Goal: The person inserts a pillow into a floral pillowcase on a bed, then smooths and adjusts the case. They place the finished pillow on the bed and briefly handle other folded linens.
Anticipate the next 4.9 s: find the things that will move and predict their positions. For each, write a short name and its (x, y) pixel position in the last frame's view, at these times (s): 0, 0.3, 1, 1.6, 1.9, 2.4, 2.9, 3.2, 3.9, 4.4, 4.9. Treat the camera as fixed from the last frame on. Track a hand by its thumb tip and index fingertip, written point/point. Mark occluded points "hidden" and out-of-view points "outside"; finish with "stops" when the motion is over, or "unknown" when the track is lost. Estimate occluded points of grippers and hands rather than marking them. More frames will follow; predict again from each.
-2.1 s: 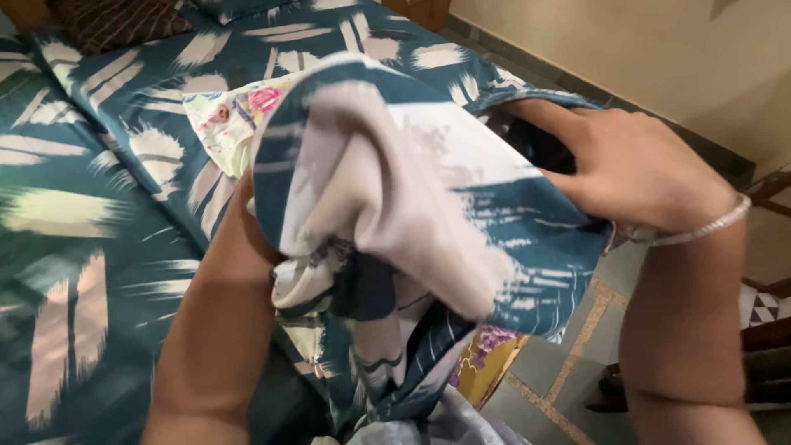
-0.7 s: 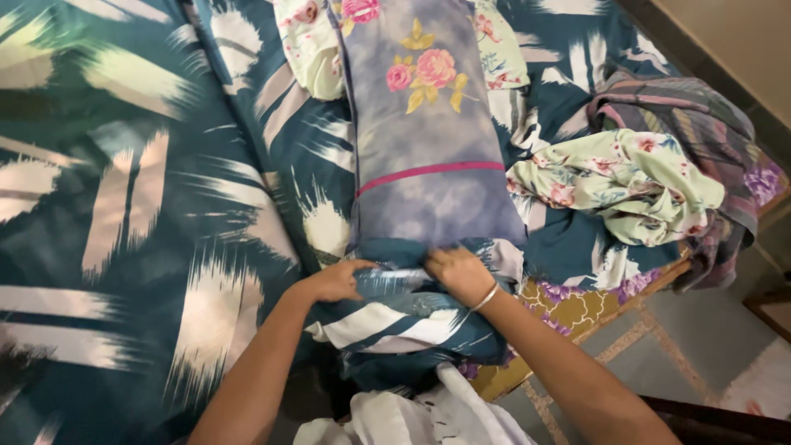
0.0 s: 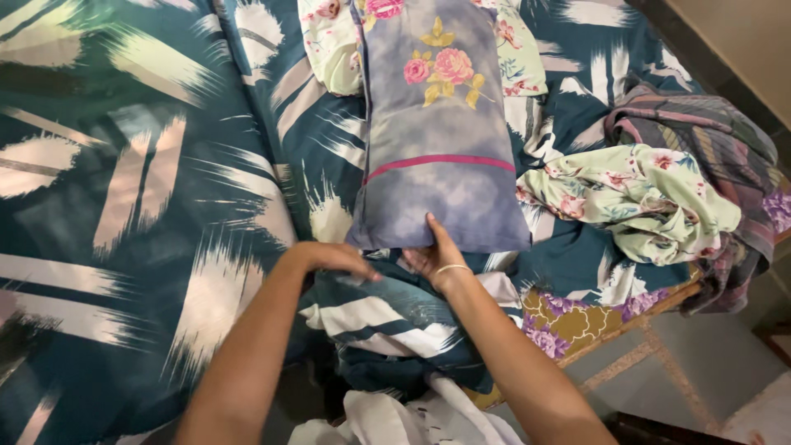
teal brushstroke-pattern pillowcase: (395, 319) (391, 286) (390, 288) (413, 284) (402, 268) (398, 266) (394, 276) (345, 259) (229, 113) (250, 119) (262, 99)
purple-gray pillow with roses: (435, 124) (445, 117) (484, 151) (457, 137) (464, 140) (445, 148) (421, 150) (383, 149) (505, 224) (454, 229) (452, 212)
left hand: (371, 278)/(354, 282) (355, 210)/(367, 200) (389, 160)/(388, 157) (466, 249)/(475, 208) (469, 264)/(483, 247) (467, 247)/(479, 236) (461, 242)/(457, 219) (460, 237)/(473, 219) (506, 60)/(545, 19) (370, 72)/outside (368, 17)/outside
right hand: (429, 217)/(417, 228) (427, 225)/(422, 246) (432, 306)/(427, 285) (501, 271)/(505, 267) (488, 263)/(495, 253) (492, 256)/(505, 260) (489, 228)/(485, 237) (449, 213)/(436, 204) (444, 104)/(498, 62) (403, 134)/(415, 121) (426, 115)/(435, 21)

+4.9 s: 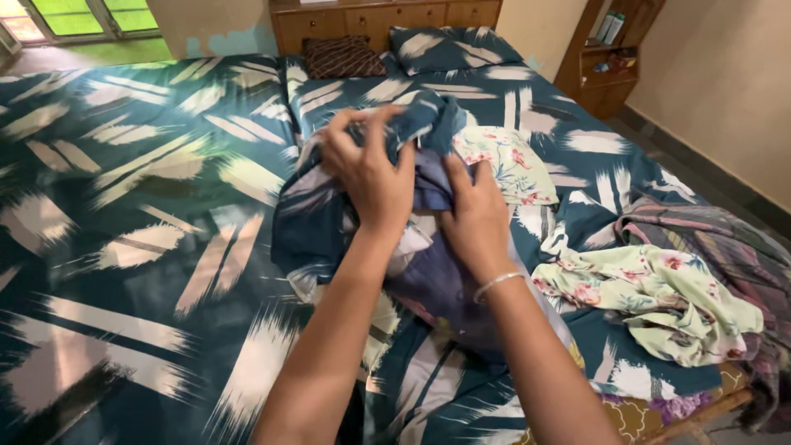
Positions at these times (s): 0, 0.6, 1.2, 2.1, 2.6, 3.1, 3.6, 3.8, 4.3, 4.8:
teal brushstroke-pattern pillowcase: (340, 192) (323, 197) (313, 224) (320, 232) (277, 254) (298, 254) (235, 312) (225, 336) (227, 313) (374, 192)
purple-gray pillow with roses: (463, 272) (452, 303) (461, 312) (459, 325) (458, 324) (452, 321) (396, 340) (399, 351) (402, 336) (503, 332)
left hand: (407, 148)/(396, 119) (326, 161)/(310, 151) (365, 167)/(371, 157) (319, 224)/(311, 194) (338, 222)/(340, 216) (368, 277)/(373, 271) (272, 319)/(261, 311) (266, 315)/(245, 297) (264, 270)/(252, 270) (373, 235)/(359, 219)
right hand: (445, 207)/(448, 150) (400, 242)/(390, 186) (392, 239)/(378, 205) (355, 258)/(366, 213) (324, 309)/(318, 267) (317, 288)/(317, 257) (347, 287)/(365, 266) (348, 298)/(372, 281) (353, 260)/(356, 261) (437, 280)/(437, 280)

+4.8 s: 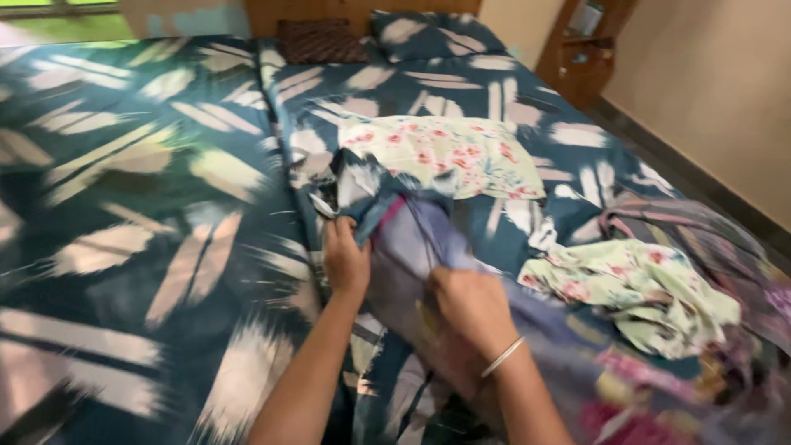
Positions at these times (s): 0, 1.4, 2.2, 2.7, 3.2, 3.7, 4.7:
teal brushstroke-pattern pillowcase: (365, 192) (368, 233) (400, 240) (415, 228) (413, 244) (396, 253) (396, 259)
purple-gray pillow with roses: (507, 340) (469, 374) (496, 382) (487, 361) (510, 367) (499, 366) (494, 375)
left hand: (365, 237)/(350, 221) (419, 247)/(418, 241) (446, 278)/(433, 249) (404, 253)/(406, 236) (502, 301)/(489, 296) (446, 231)/(443, 228) (444, 213)/(428, 184)
right hand: (437, 287)/(436, 287) (386, 291)/(389, 275) (423, 282)/(418, 267) (447, 267)/(452, 258) (444, 291)/(442, 277) (424, 281)/(423, 269) (408, 276)/(404, 263)

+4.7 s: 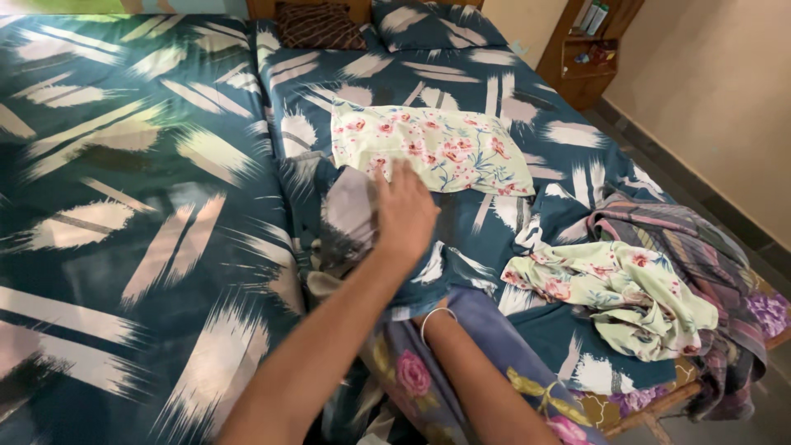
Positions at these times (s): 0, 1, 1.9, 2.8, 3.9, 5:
teal brushstroke-pattern pillowcase: (377, 247) (383, 250) (423, 228) (449, 204) (425, 254) (428, 246)
purple-gray pillow with roses: (470, 368) (479, 363) (502, 332) (516, 317) (538, 335) (514, 315)
left hand: (428, 204)/(413, 174) (404, 204)/(404, 190) (342, 244)/(351, 218) (417, 210)/(417, 211) (473, 315)/(446, 318) (442, 268)/(429, 286)
right hand: (390, 266)/(388, 252) (405, 261)/(403, 247) (481, 245)/(475, 239) (439, 265)/(446, 261) (410, 261)/(404, 246) (455, 245)/(471, 227)

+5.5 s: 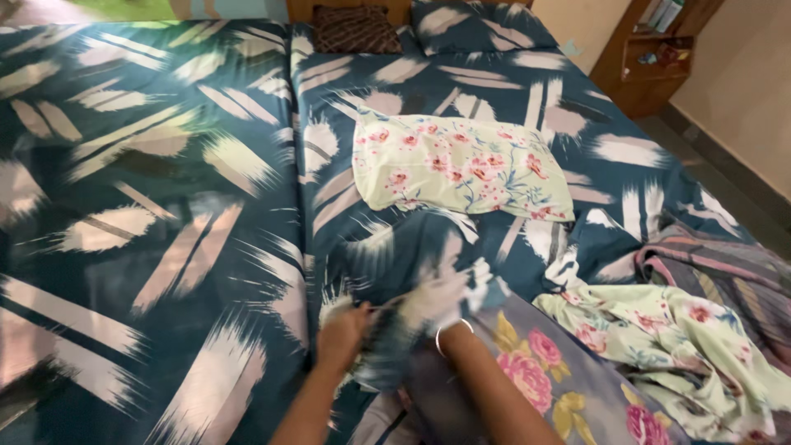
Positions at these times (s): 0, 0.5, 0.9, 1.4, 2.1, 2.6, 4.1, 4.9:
teal brushstroke-pattern pillowcase: (414, 290) (440, 285) (415, 291) (416, 292) (389, 309) (387, 324) (398, 317) (426, 300)
purple-gray pillow with roses: (531, 377) (535, 376) (528, 377) (532, 385) (525, 421) (536, 441) (552, 422) (536, 406)
left hand: (368, 313)/(361, 328) (404, 313)/(396, 322) (383, 327)/(373, 335) (381, 239)/(370, 228) (318, 286)/(308, 267) (468, 302)/(463, 303) (424, 335)/(414, 334) (339, 294)/(358, 289)
right hand: (436, 268)/(444, 258) (479, 257)/(477, 264) (454, 252)/(457, 261) (456, 260)/(457, 265) (449, 283)/(450, 284) (444, 302)/(446, 299) (433, 291)/(440, 280) (448, 297)/(450, 284)

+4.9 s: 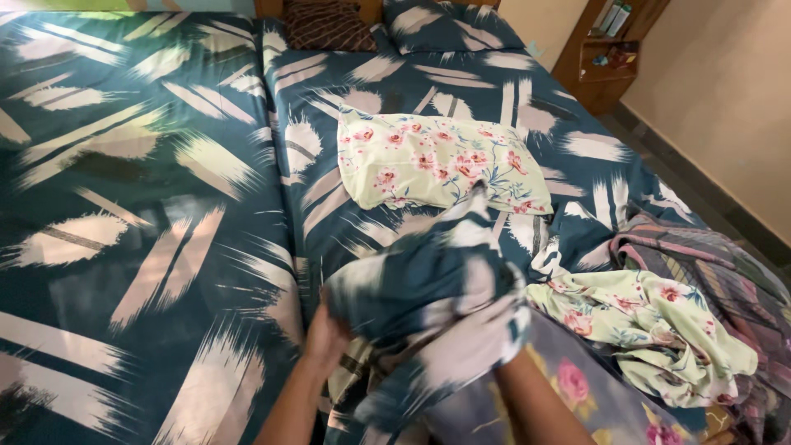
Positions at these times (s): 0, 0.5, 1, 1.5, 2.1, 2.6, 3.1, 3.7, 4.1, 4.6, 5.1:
teal brushstroke-pattern pillowcase: (426, 297) (460, 273) (450, 204) (445, 226) (484, 240) (490, 252) (530, 269) (506, 326) (514, 322) (517, 314) (480, 235)
purple-gray pillow with roses: (538, 389) (534, 391) (489, 353) (456, 339) (482, 365) (494, 373) (521, 381) outside outside outside (453, 385)
left hand: (340, 296)/(358, 290) (423, 282)/(421, 261) (414, 185)/(391, 163) (434, 272)/(438, 238) (519, 261)/(523, 248) (541, 295)/(552, 282) (503, 318)/(511, 279) (579, 432)/(566, 401) (497, 375)/(494, 330) (494, 338)/(502, 331) (474, 245)/(480, 240)
right hand: (447, 292)/(447, 279) (493, 279)/(496, 262) (472, 259)/(473, 248) (456, 239)/(467, 222) (485, 271)/(499, 249) (504, 269)/(515, 257) (542, 282)/(538, 261) (542, 327)/(538, 304) (548, 322)/(551, 298) (536, 374)/(536, 344) (513, 289)/(502, 277)

